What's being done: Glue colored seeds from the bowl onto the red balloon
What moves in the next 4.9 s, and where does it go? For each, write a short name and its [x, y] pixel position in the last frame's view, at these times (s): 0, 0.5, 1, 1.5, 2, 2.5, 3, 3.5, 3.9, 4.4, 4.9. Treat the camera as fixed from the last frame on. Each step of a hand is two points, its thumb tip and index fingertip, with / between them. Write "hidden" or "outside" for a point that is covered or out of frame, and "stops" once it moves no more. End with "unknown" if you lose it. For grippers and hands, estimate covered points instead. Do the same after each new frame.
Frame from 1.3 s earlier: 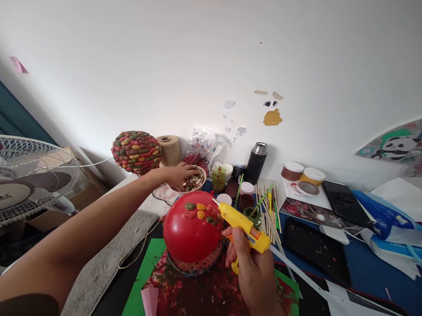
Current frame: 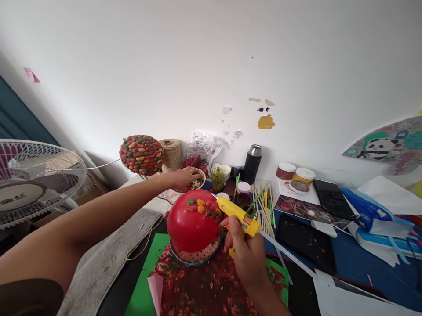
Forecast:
green painted seed shell: hidden hidden hidden hidden hidden hidden hidden hidden hidden [193, 173] [191, 163]
left hand: [189, 192]/[203, 179] [190, 190]/[201, 181] [188, 173]/[192, 172] [186, 181]/[195, 172] [186, 195]/[199, 179] [186, 189]/[194, 180] [184, 176]/[190, 173] [189, 175]/[193, 173] [196, 185]/[198, 178] [197, 174]/[194, 175] [190, 160]/[193, 158]

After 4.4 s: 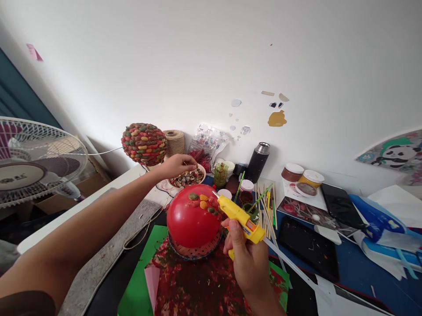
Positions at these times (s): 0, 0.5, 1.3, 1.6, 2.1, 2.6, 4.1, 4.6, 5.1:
yellow hot glue gun: [240, 219] [245, 221] [247, 221] [259, 214] [268, 213] [270, 212] [248, 223] stops
green painted seed shell: [196, 167] [195, 155] [196, 170] [221, 211] [237, 239] hidden [219, 191] stops
left hand: [200, 168]/[196, 168] [195, 152]/[197, 150] [199, 166]/[200, 165] [222, 210]/[223, 209] [238, 241]/[243, 242] unknown
right hand: [231, 219]/[221, 229] [234, 221]/[223, 227] [238, 219]/[221, 226] [266, 213]/[235, 223] [276, 211]/[239, 208] [278, 209]/[241, 210] [242, 223]/[221, 233] [242, 225]/[224, 238] [238, 224]/[221, 242]

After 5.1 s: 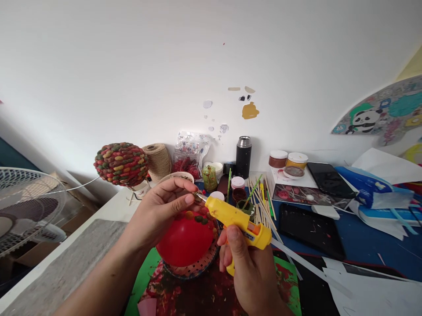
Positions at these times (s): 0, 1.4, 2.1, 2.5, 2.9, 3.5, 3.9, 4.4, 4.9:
right hand: [225, 225]/[215, 250] [228, 222]/[217, 249] [228, 220]/[219, 251] [228, 222]/[218, 251] [230, 220]/[220, 252] stops

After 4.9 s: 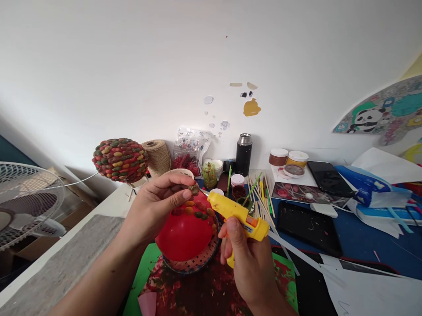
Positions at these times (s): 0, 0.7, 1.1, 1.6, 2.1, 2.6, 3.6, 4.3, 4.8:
right hand: [229, 215]/[218, 239] [230, 213]/[219, 240] [229, 214]/[219, 242] [228, 214]/[219, 245] [226, 215]/[219, 245] [224, 217]/[217, 248] [225, 216]/[219, 244] stops

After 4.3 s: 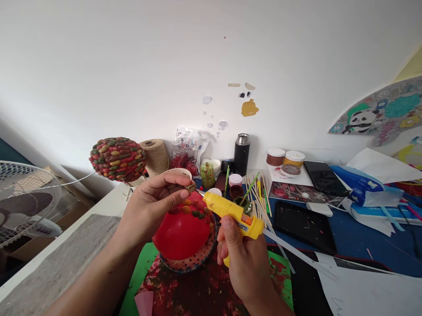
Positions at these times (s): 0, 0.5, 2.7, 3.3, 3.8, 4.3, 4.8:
yellow hot glue gun: [232, 214] [233, 214] [250, 198] [241, 201] [239, 200] stops
green painted seed shell: [191, 189] [191, 189] [53, 174] [157, 201] [165, 201] [167, 203] [168, 204]
left hand: [191, 189]/[186, 183] [191, 189]/[187, 183] [54, 179]/[38, 168] [151, 201]/[153, 198] [160, 203]/[166, 202] [163, 203]/[168, 202] [164, 203]/[169, 202]
right hand: [222, 214]/[218, 242] [223, 212]/[218, 242] [256, 188]/[235, 209] [242, 193]/[228, 213] [239, 195]/[226, 213] [237, 194]/[226, 214] [235, 194]/[224, 214]

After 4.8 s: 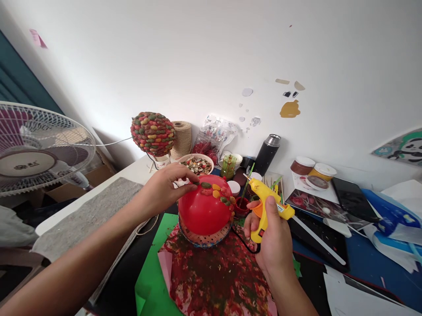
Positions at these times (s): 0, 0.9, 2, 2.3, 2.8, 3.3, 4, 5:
yellow hot glue gun: [268, 198] [266, 201] [275, 197] [272, 199] [269, 200] [260, 200] [259, 200] [251, 203]
left hand: [195, 183]/[198, 183] [194, 183]/[197, 184] [212, 266]/[224, 274] [190, 196]/[191, 205] [181, 168]/[181, 169] [182, 169]/[183, 172] [186, 162]/[191, 162] [196, 169]/[200, 171]
right hand: [273, 191]/[249, 207] [272, 193]/[247, 208] [282, 192]/[253, 206] [277, 191]/[251, 206] [271, 193]/[253, 207] [264, 192]/[246, 209] [262, 191]/[244, 210] [250, 194]/[237, 216]

